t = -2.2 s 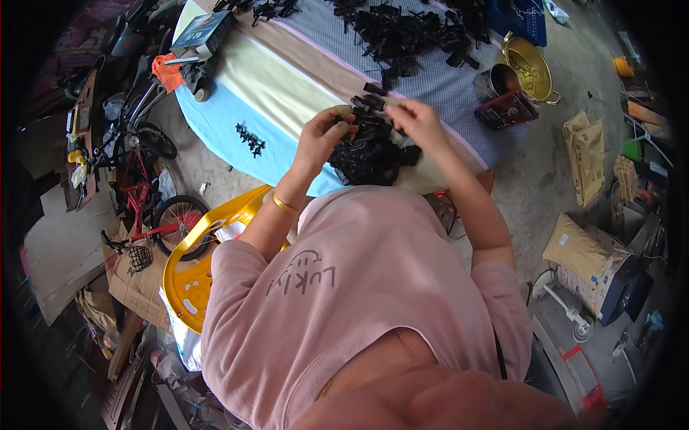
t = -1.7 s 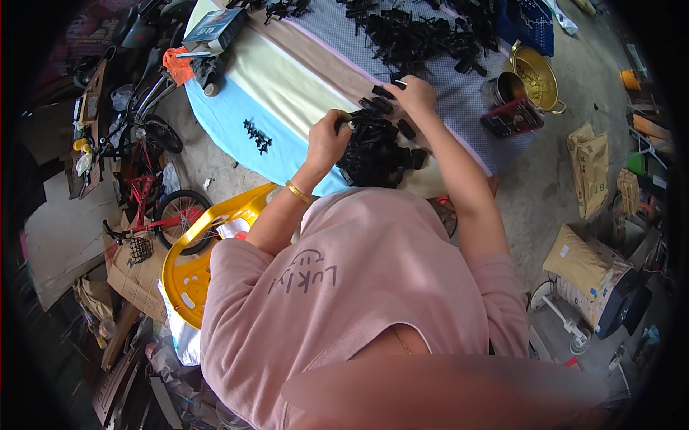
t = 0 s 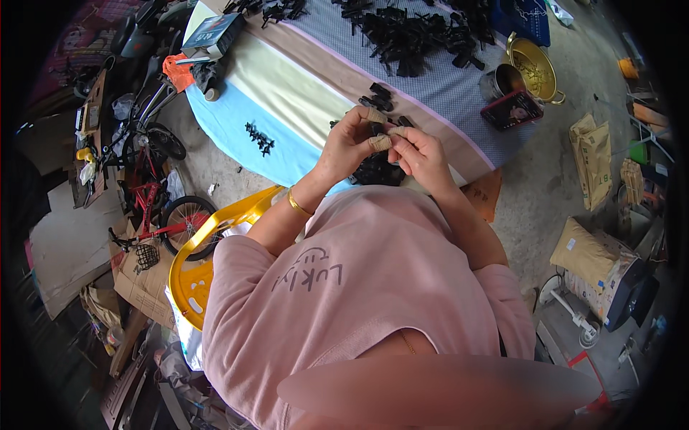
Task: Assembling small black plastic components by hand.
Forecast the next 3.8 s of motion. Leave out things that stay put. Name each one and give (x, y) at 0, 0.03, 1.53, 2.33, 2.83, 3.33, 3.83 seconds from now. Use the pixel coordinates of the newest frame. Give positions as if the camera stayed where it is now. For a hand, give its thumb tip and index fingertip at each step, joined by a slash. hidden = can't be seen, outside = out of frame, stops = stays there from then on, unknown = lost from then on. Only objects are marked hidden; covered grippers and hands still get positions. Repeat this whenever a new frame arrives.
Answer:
small trimming knife: (390, 134) (390, 134) (402, 132) (394, 137) (401, 99) (416, 117) (432, 135)
small black plastic piece: (378, 129) (378, 129) (388, 139) (386, 131) (362, 123) hidden hidden
small black plastic piece: hidden hidden hidden hidden hidden (414, 71) (398, 108)
left hand: (386, 142)/(382, 120) (387, 142)/(382, 122) (384, 152)/(381, 145) (387, 143)/(386, 127) (369, 134)/(365, 118) (370, 142)/(369, 128) (386, 129)/(383, 97)
right hand: (394, 138)/(384, 137) (394, 138)/(383, 138) (404, 138)/(400, 131) (397, 140)/(395, 143) (395, 106)/(406, 99) (409, 76)/(419, 64) (413, 108)/(410, 110)

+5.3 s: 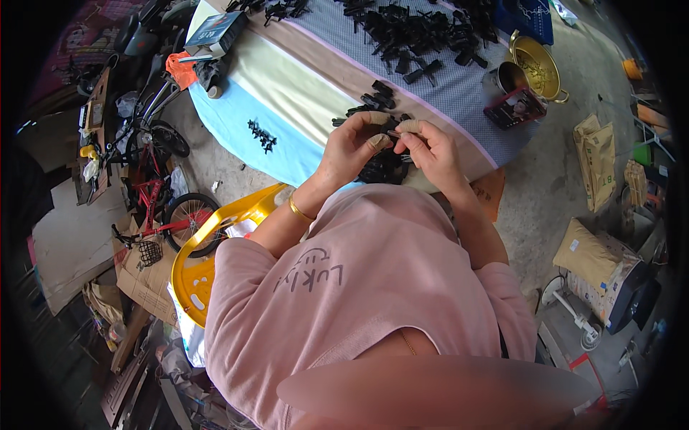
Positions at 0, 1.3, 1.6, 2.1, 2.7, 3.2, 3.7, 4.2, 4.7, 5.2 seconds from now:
small trimming knife: (395, 133) hidden (399, 137) (396, 131) hidden hidden (399, 132) (409, 132) (397, 128) (397, 129)
small black plastic piece: (388, 127) (393, 139) (391, 141) (385, 133) (377, 128) hidden hidden hidden hidden hidden
small black plastic piece: (412, 76) (412, 76) (412, 76) (412, 76) (412, 76) (407, 79) (396, 123) (385, 123) stops
left hand: (386, 137)/(385, 120) (382, 131)/(396, 122) (399, 155)/(402, 129) (393, 143)/(390, 124) (382, 137)/(381, 122) (379, 143)/(374, 106) (398, 148)/(397, 104) (391, 139)/(383, 107) (392, 138)/(385, 117) (394, 136)/(388, 118)
right hand: (405, 135)/(399, 129) (402, 149)/(407, 140) (399, 140)/(401, 136) (403, 140)/(396, 140) (397, 122)/(396, 122) (412, 82)/(415, 78) (393, 138)/(391, 138) (415, 132)/(411, 135) (400, 130)/(399, 135) (403, 131)/(401, 136)

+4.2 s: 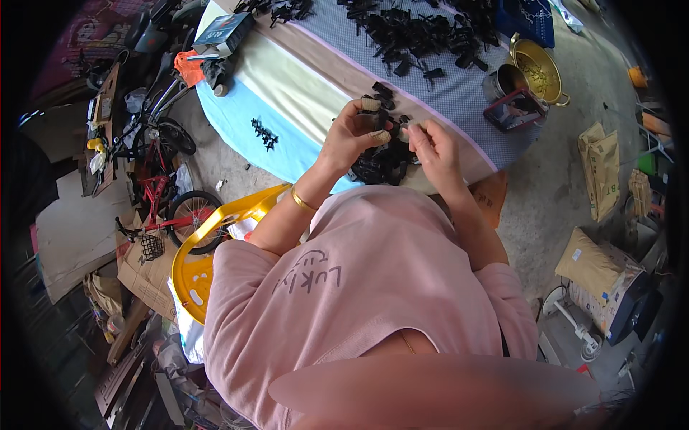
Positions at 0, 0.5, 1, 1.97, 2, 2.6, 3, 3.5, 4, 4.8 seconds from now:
small trimming knife: (405, 130) (392, 126) (392, 127) (388, 139) (388, 140) (396, 129) (390, 135) (394, 125) (397, 116) (389, 121)
small black plastic piece: (434, 74) (434, 74) (434, 74) (434, 74) (434, 74) (434, 74) (434, 74) (433, 72) (389, 100) (377, 113)
left hand: (386, 137)/(380, 105) (387, 136)/(381, 115) (389, 134)/(384, 117) (360, 110)/(372, 101) (360, 112)/(373, 103) (392, 147)/(387, 127) (388, 143)/(382, 127) (376, 139)/(376, 113) (381, 121)/(376, 93) (388, 129)/(387, 110)
right hand: (411, 130)/(407, 134) (395, 128)/(395, 133) (398, 129)/(396, 134) (394, 139)/(396, 129) (393, 141)/(396, 130) (401, 133)/(397, 132) (395, 139)/(387, 143) (414, 90)/(428, 88) (399, 119)/(401, 116) (394, 123)/(387, 126)

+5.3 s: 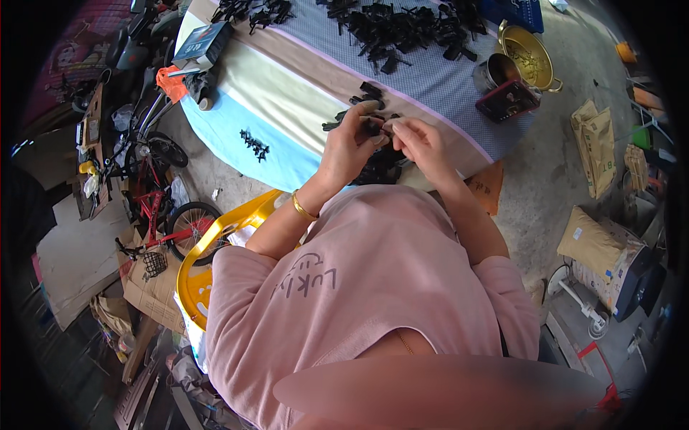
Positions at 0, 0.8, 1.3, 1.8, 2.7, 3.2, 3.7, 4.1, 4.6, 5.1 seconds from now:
small trimming knife: (385, 123) (388, 131) (390, 136) (389, 140) (384, 119) (382, 109) (396, 134) (386, 129) (383, 134) (394, 134)
small black plastic piece: (374, 125) (390, 150) (378, 131) (373, 139) hidden hidden hidden hidden hidden hidden
small black plastic piece: (389, 66) (389, 66) (389, 66) (389, 66) (387, 69) (374, 105) (360, 115) (374, 123) (374, 132) (361, 120)
left hand: (384, 138)/(378, 113) (384, 168)/(389, 148) (385, 141)/(379, 126) (380, 144)/(378, 131) (369, 149)/(371, 124) (374, 130)/(365, 86) (372, 126)/(366, 101) (375, 130)/(373, 116) (376, 137)/(372, 124) (352, 112)/(366, 106)
right hand: (394, 130)/(389, 132) (394, 152)/(390, 139) (399, 139)/(391, 140) (394, 144)/(388, 152) (399, 69)/(402, 63) (380, 119)/(381, 121) (403, 126)/(398, 135) (394, 130)/(386, 134) (389, 138)/(381, 141) (395, 142)/(395, 133)

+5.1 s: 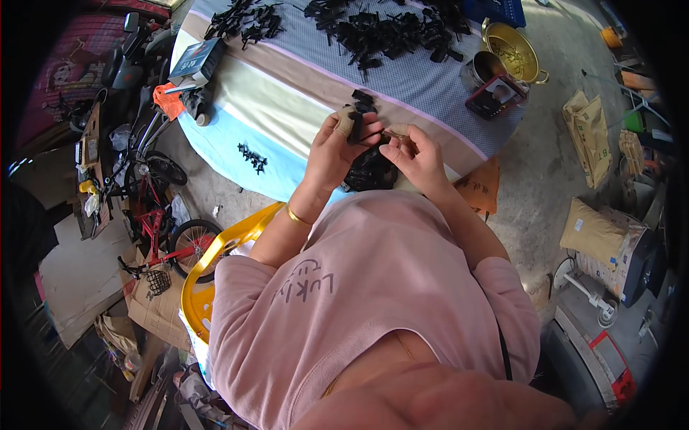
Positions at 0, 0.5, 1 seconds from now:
small black plastic piece: (354, 126) (377, 150) (362, 137)
left hand: (345, 119)/(358, 113) (379, 157)/(391, 138) (374, 145)/(371, 127)

